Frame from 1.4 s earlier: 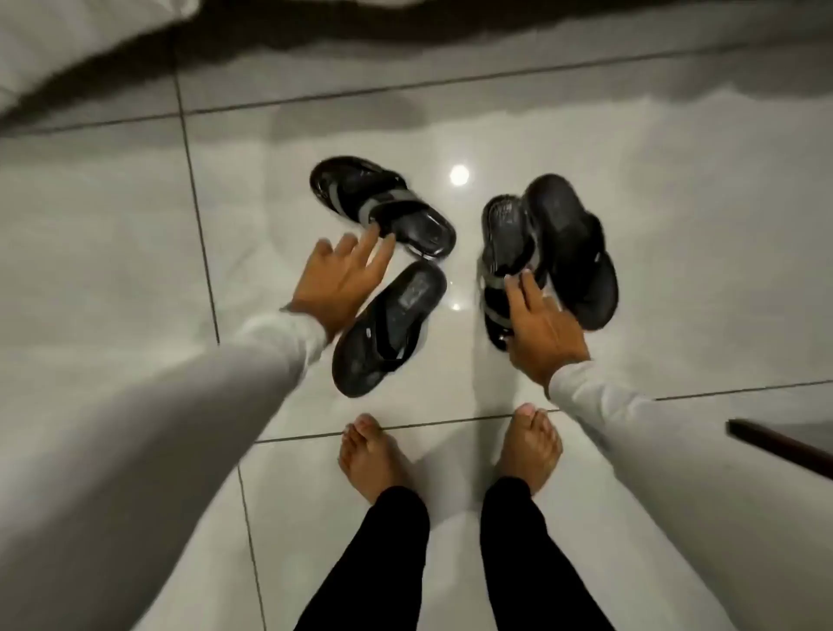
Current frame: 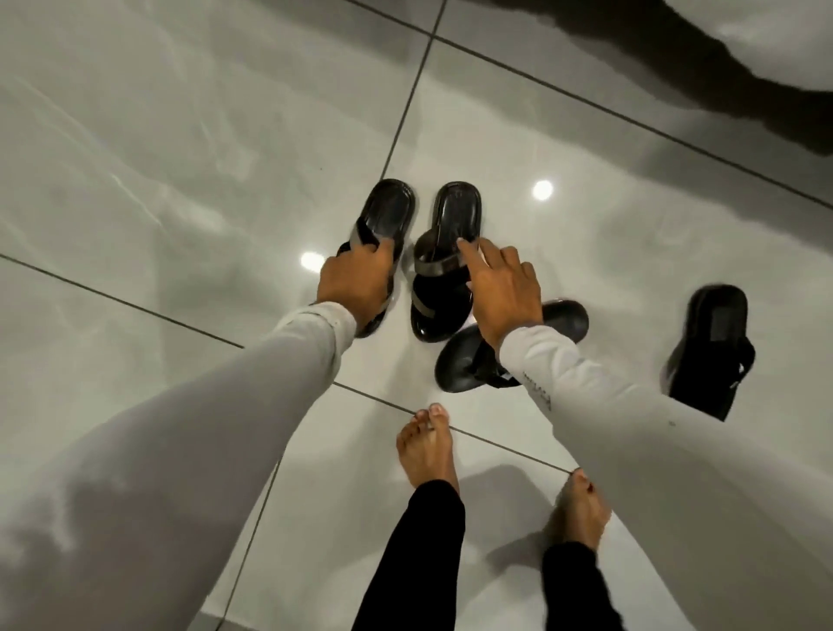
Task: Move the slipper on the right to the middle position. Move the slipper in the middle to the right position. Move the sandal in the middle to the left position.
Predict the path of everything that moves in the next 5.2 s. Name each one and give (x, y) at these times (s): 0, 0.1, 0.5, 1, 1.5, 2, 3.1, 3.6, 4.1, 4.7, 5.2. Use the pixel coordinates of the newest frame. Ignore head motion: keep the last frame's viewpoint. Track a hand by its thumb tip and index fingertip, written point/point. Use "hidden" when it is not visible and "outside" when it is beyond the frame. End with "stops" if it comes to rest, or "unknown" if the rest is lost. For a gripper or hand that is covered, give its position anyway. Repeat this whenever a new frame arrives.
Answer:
black sandal with grey straps: (377, 251) (373, 256) (373, 256) (373, 256) (373, 256) (373, 256) (373, 256) (373, 256) (373, 256) (377, 254) (418, 203)
black sandal with grey straps: (445, 261) (446, 261) (446, 261) (446, 261) (446, 261) (446, 261) (446, 261) (446, 261) (446, 261) (445, 260) (460, 240)
black flip-flop slipper: (501, 349) (501, 349) (501, 349) (538, 342) (643, 358) (669, 365) (813, 330) (794, 340) stops
black flip-flop slipper: (711, 353) (711, 353) (711, 353) (705, 363) (721, 392) (741, 384) outside outside outside hidden hidden
left hand: (376, 274)/(383, 248) (388, 292)/(393, 275) (498, 383)/(511, 357) (536, 384)/(526, 358) (645, 409)/(654, 383) (680, 411)/(684, 383) outside/(827, 334) (720, 431)/(719, 368) (488, 388)/(475, 315) (388, 296)/(377, 225) (438, 238)/(424, 168)
right hand: (490, 304)/(468, 242) (514, 325)/(498, 270) (667, 432)/(665, 394) (735, 423)/(720, 400) (735, 440)/(731, 421) (746, 443)/(750, 413) outside (805, 439)/(832, 381) (576, 368)/(571, 304) (468, 289)/(470, 228) (475, 249)/(487, 191)

